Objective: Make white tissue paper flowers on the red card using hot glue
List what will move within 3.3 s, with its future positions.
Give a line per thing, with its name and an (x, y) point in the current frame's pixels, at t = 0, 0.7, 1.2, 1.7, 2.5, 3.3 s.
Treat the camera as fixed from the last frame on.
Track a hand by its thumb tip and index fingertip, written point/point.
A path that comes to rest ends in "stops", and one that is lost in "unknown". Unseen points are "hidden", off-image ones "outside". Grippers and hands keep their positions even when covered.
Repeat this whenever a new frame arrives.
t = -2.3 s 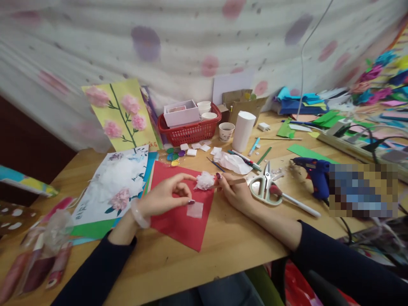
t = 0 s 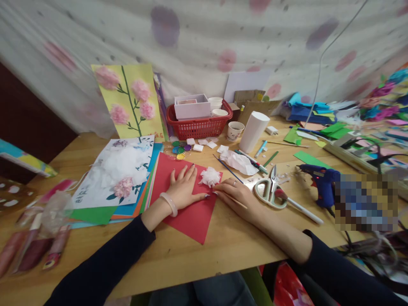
wooden pencil: (231, 198) (227, 192) (225, 202) (232, 195) (233, 190) (230, 184)
right hand: (217, 193)/(211, 191) (217, 187)/(216, 197) (217, 198)/(215, 203) (232, 189)/(229, 201) (226, 181)/(221, 189) (223, 172)/(221, 187)

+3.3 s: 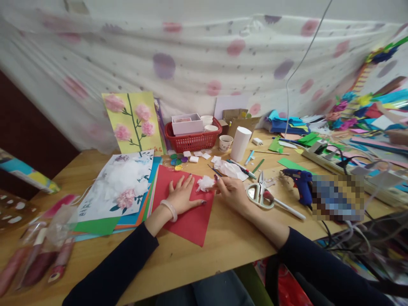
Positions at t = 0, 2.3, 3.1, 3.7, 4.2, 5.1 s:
wooden pencil: (223, 188) (227, 182) (229, 183) (232, 185) (232, 182) (237, 184)
small white tissue square: hidden hidden (132, 183) (118, 185) (159, 192) (214, 190)
right hand: (216, 178)/(216, 192) (223, 176)/(216, 179) (226, 173)/(217, 184) (229, 173)/(221, 189) (232, 169)/(223, 186) (236, 171)/(227, 190)

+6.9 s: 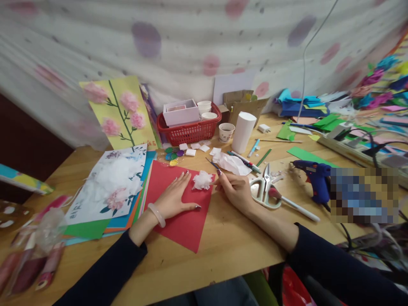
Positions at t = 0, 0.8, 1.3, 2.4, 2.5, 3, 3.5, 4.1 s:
wooden pencil: (228, 182) (235, 184) (233, 186) (226, 188) (226, 189) (220, 191) (227, 189) (229, 184)
small white tissue square: hidden hidden (122, 192) (206, 192) (206, 192) hidden hidden hidden
left hand: (200, 206)/(191, 174) (119, 184)/(110, 190) (129, 189)/(118, 192) (205, 186)/(204, 184) (204, 185)/(203, 179) (201, 204)/(192, 173) (201, 204)/(190, 174) (188, 209)/(185, 178)
right hand: (219, 173)/(216, 188) (223, 172)/(218, 189) (221, 174)/(219, 193) (216, 179)/(215, 195) (214, 180)/(216, 195) (209, 185)/(222, 200) (216, 180)/(214, 195) (219, 175)/(213, 186)

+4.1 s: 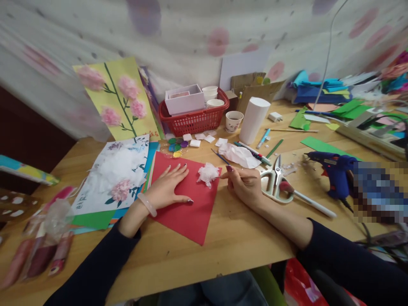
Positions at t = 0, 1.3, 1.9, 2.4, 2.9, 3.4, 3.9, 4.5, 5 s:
wooden pencil: (237, 177) (242, 178) (240, 179) (240, 179) (239, 177) (242, 173) (235, 179) (223, 202) (238, 180)
small white tissue square: hidden (135, 176) (139, 179) (140, 184) (165, 171) (216, 184) hidden hidden hidden
left hand: (193, 201)/(189, 170) (131, 174)/(125, 162) (133, 181)/(130, 166) (142, 181)/(136, 187) (162, 175)/(160, 177) (213, 180)/(213, 184) (210, 184)/(209, 167) (207, 195)/(198, 167) (209, 196)/(198, 167)
right hand: (227, 168)/(219, 179) (235, 164)/(226, 183) (233, 164)/(225, 184) (233, 165)/(225, 185) (232, 163)/(222, 182) (238, 159)/(224, 178) (227, 170)/(220, 185) (208, 200)/(220, 203) (231, 168)/(224, 184)

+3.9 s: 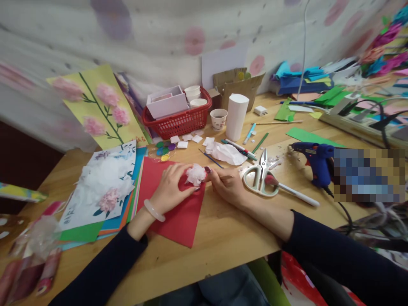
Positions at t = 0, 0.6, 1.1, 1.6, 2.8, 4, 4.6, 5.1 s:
wooden pencil: (218, 178) (209, 202) (222, 179) (216, 188) (217, 174) (224, 178) (213, 184) (207, 200)
small white tissue square: hidden hidden hidden hidden (122, 187) (194, 185) hidden hidden
left hand: (197, 185)/(195, 168) (196, 196)/(187, 168) (197, 197)/(186, 168) (200, 195)/(187, 168) (118, 195)/(118, 182) (191, 181)/(194, 170) (187, 195)/(182, 171) (188, 197)/(183, 173)
right hand: (208, 170)/(206, 185) (193, 201)/(208, 203) (212, 168)/(209, 183) (207, 179)/(208, 195) (205, 165)/(206, 179) (211, 167)/(208, 183) (199, 180)/(207, 191) (191, 195)/(201, 200)

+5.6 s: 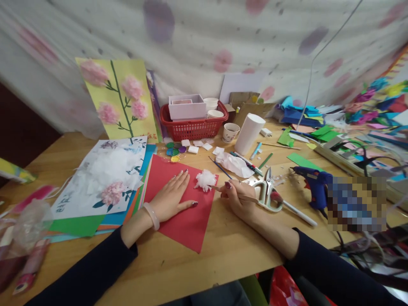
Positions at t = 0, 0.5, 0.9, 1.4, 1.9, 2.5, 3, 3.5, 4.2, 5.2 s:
red card with white tissue flower: (180, 201) (180, 201) (180, 201) (180, 201) (179, 219) (186, 218) (211, 219) (205, 238) (196, 252) (196, 214)
wooden pencil: (235, 194) (250, 185) (241, 186) (252, 177) (255, 176) (261, 176) (275, 173) (269, 173) (221, 184) (219, 195)
left hand: (196, 202)/(191, 177) (188, 219)/(194, 186) (202, 215)/(203, 181) (199, 216)/(200, 182) (189, 199)/(191, 180) (199, 188)/(190, 182) (221, 187)/(208, 180) (180, 199)/(172, 207) (160, 207)/(155, 221) (175, 198)/(172, 173)
right hand: (226, 184)/(220, 195) (244, 172)/(235, 195) (228, 177)/(229, 199) (248, 160)/(239, 184) (252, 157)/(244, 182) (256, 159)/(248, 184) (269, 155)/(255, 177) (260, 158)/(248, 176) (213, 182)/(205, 180) (212, 191)/(200, 191)

